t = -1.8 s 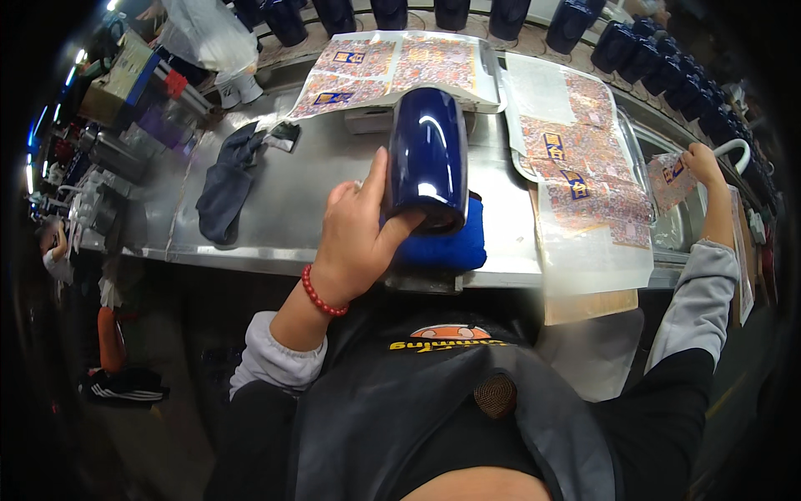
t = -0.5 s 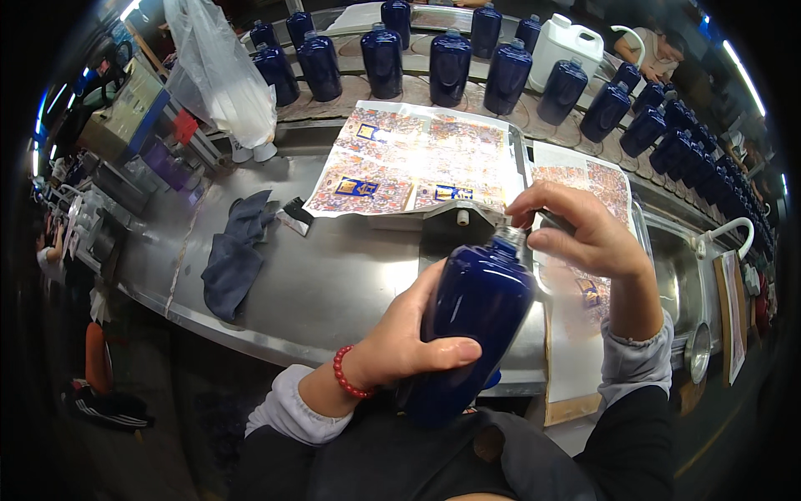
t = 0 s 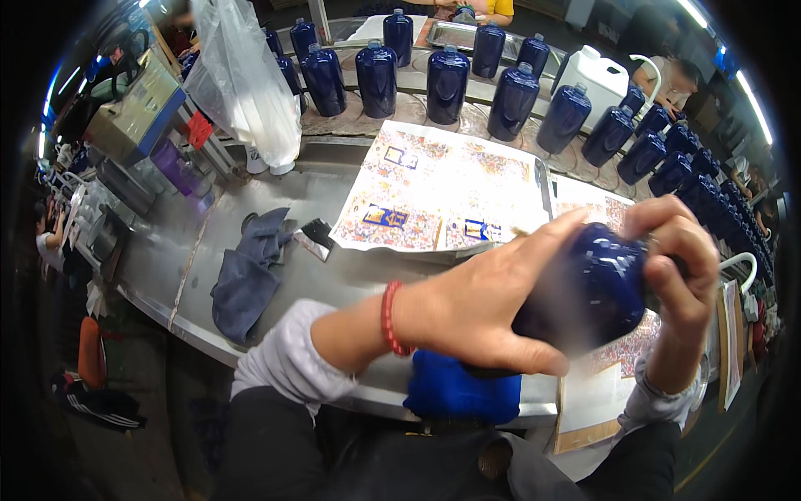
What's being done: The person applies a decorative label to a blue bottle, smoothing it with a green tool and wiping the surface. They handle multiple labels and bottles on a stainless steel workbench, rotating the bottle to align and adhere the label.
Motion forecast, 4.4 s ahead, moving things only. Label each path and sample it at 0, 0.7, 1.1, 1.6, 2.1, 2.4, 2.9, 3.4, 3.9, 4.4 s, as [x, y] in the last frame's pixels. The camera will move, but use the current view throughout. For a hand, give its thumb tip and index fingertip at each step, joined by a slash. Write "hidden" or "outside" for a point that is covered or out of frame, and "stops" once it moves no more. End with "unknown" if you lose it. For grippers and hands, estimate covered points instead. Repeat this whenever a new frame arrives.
dark blue bottle: [582, 294] [630, 271] [523, 105] [496, 102] [664, 191] stops
dark blue bottle: [324, 81] [416, 89] [351, 75] [331, 200] [494, 380] [498, 352] [502, 356] [509, 362] [510, 358] [493, 347]
left hand: [550, 350]/[576, 206] [409, 40]/[396, 43] [296, 17]/[316, 16] [258, 106]/[302, 94] [483, 263]/[502, 286] [478, 244]/[500, 267] [485, 413]/[465, 305] [482, 401]/[457, 313] [463, 400]/[479, 336] [465, 391]/[464, 338]
right hand: [643, 271]/[651, 266] [674, 211]/[683, 224] [543, 56]/[551, 61] [501, 68]/[506, 57] [496, 455]/[524, 364] [497, 407]/[529, 349] [484, 402]/[537, 335] [500, 404]/[539, 327] [487, 402]/[537, 334] [480, 398]/[514, 349]

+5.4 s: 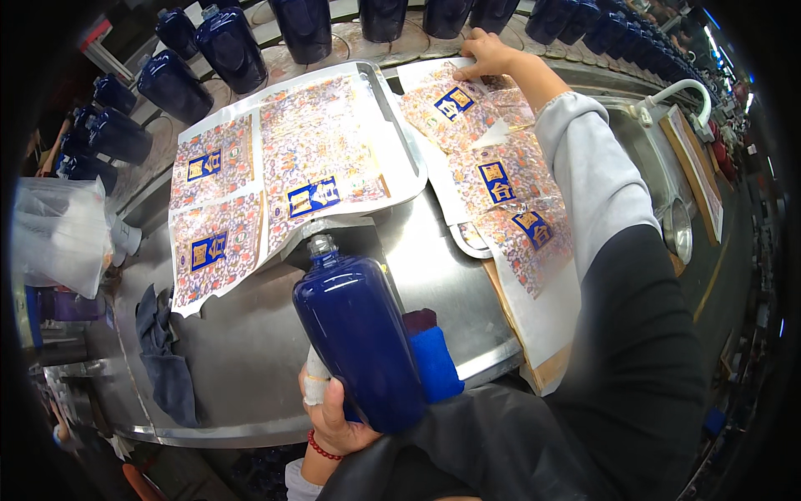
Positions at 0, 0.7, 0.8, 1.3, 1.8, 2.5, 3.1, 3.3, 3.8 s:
dark blue bottle: [359, 338] [362, 341] [363, 341] [348, 341] [364, 346] [354, 450] stops
floral decal label with blue panel: [451, 105] [435, 76] [451, 46] [592, 151] [614, 143] [502, 329] [379, 357] [382, 372] [372, 333]
left hand: [394, 403]/[338, 379] [390, 403]/[330, 377] [382, 400]/[322, 372] [359, 415]/[289, 372] [399, 406]/[320, 355] [388, 464]/[296, 349] [334, 353]/[328, 352] [338, 377]/[331, 372] [309, 322]/[310, 322]
right hand: [458, 78]/[465, 54] [446, 42]/[451, 33] [482, 24]/[491, 21] [605, 164]/[609, 168] [622, 127]/[627, 126] [582, 320]/[641, 298] [417, 349]/[407, 316] [442, 363]/[444, 330] [387, 299]/[416, 269]

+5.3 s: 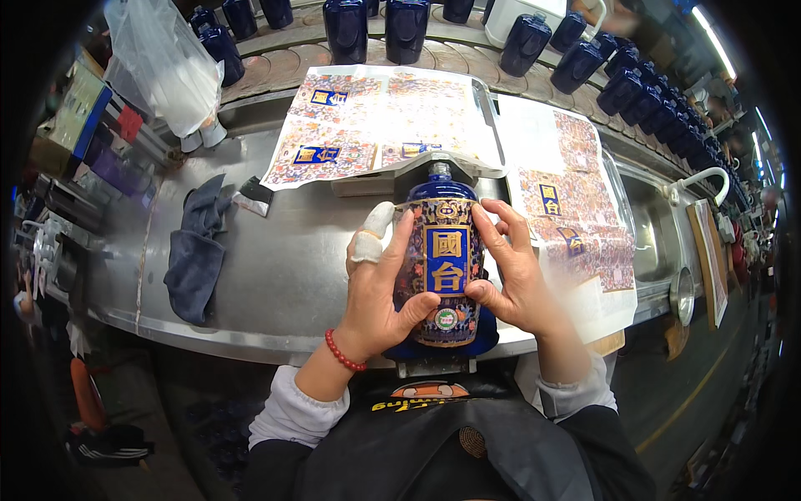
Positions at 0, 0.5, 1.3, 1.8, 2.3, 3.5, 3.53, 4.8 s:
dark blue bottle: [442, 261] [443, 254] [446, 286] [449, 264] [449, 254] [459, 281] [459, 281] [460, 259]
left hand: [442, 302]/[405, 219] [436, 305]/[398, 207] [432, 346]/[419, 243] [426, 319]/[401, 216] [433, 303]/[402, 203] [426, 330]/[414, 210] [427, 330]/[414, 211] [434, 348]/[409, 219]
right hand: [460, 290]/[474, 213] [473, 277]/[479, 206] [475, 306]/[478, 223] [470, 296]/[477, 215] [468, 283]/[475, 205] [467, 329]/[471, 211] [467, 329]/[471, 211] [460, 206]/[467, 190]

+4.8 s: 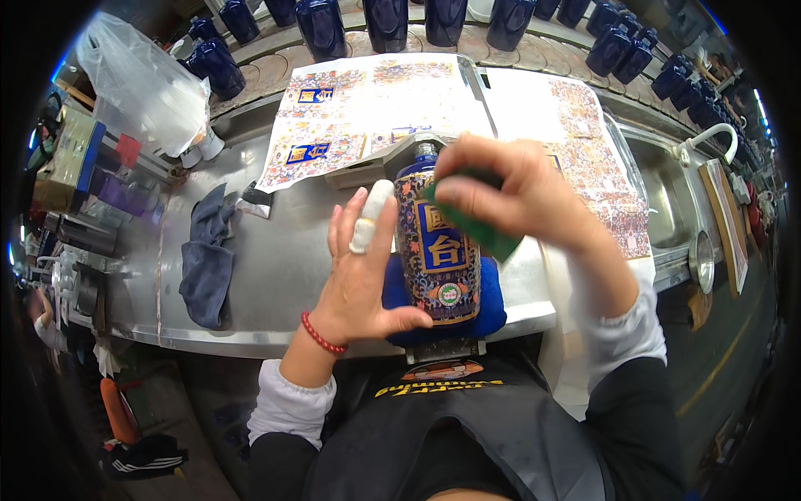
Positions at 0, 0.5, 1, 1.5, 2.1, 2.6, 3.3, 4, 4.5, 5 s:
floral decal label with blue panel: [441, 245] [440, 244] [440, 245] [435, 243] [419, 236] [430, 244] [456, 247] [438, 228] [425, 215] [428, 237]
green squeegee card: [478, 215] [479, 204] [486, 211] [510, 223] [491, 274] [491, 276] [489, 279] [488, 280] [490, 275] [491, 270]
left hand: [438, 332]/[399, 204] [451, 295]/[407, 190] [421, 257]/[384, 183] [455, 325]/[419, 236] [423, 311]/[442, 263] [479, 341]/[440, 243] [494, 289]/[450, 182] [502, 257]/[455, 169] [518, 326]/[482, 233] [470, 339]/[428, 260]
right hand: [446, 186]/[452, 169] [472, 187]/[476, 166] [478, 180]/[474, 170] [512, 196]/[507, 190] [490, 246]/[485, 240] [488, 249]/[483, 246] [487, 255]/[486, 253] [490, 252]/[490, 248] [491, 252]/[492, 245] [492, 244]/[486, 239]

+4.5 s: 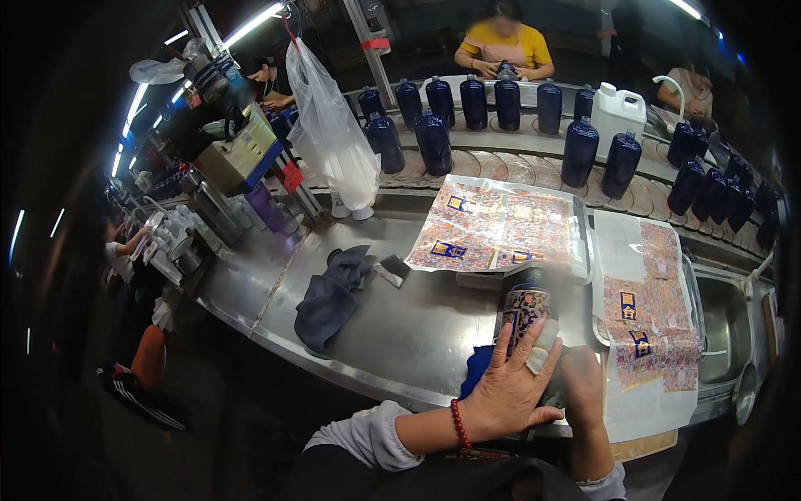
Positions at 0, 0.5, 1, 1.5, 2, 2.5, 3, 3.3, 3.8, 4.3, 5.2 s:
floral decal label with blue panel: [523, 319] [520, 336] [520, 328] [517, 333] [517, 333] [515, 339] [517, 338] [515, 337] [512, 341] [515, 342] [520, 356]
green squeegee card: [555, 378] [557, 375] [557, 374] [557, 375] [557, 374] [573, 359] [543, 411] [543, 408] [555, 362] [560, 347] hidden
left hand: [564, 418]/[558, 342] [524, 422]/[515, 352] [532, 424]/[539, 368] [522, 424]/[531, 389] [510, 416]/[531, 405] [509, 400]/[492, 339] [515, 401]/[501, 338] [507, 399]/[502, 350] [505, 397]/[485, 331] [512, 405]/[492, 330] [540, 358]/[552, 311]
right hand: [561, 360]/[564, 356] [564, 354]/[561, 350] [562, 353]/[558, 348] [562, 353]/[558, 349] [562, 356]/[563, 348] [569, 342]/[570, 335] [548, 397]/[551, 386] [547, 396]/[555, 384] [551, 349]/[555, 339] [564, 327]/[563, 323] [556, 371]/[556, 335]

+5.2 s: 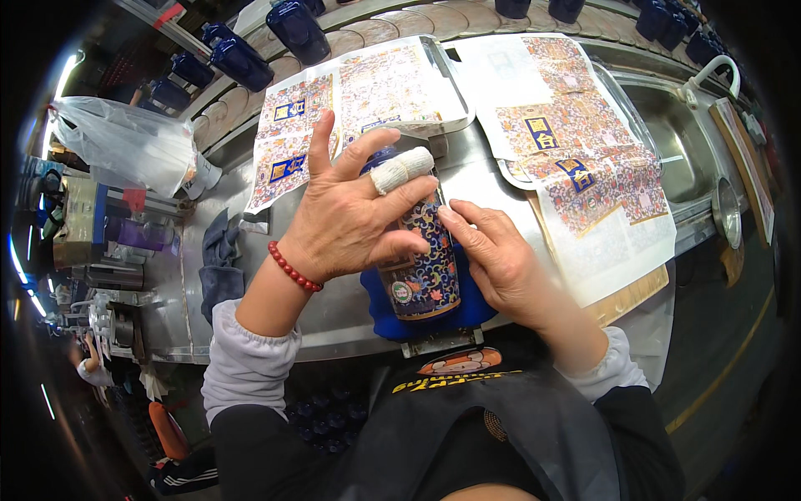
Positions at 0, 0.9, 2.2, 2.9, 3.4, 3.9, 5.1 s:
floral decal label with blue panel: [411, 257] [405, 245] [406, 238] [414, 234] [418, 235] [419, 230] [426, 228]
green squeegee card: hidden hidden [454, 167] [390, 246] [446, 230] [471, 336] [481, 265]
left hand: [434, 252]/[428, 182] [417, 215]/[413, 157] [420, 311]/[366, 252] [437, 311]/[359, 240] [411, 316]/[366, 229] [404, 294]/[369, 218] [443, 334]/[426, 293]
right hand: [474, 251]/[446, 211] [463, 231]/[431, 175] [456, 187]/[447, 171] [419, 252]/[408, 241] [459, 271]/[435, 255] [484, 325]/[461, 314] [475, 275]/[470, 253]

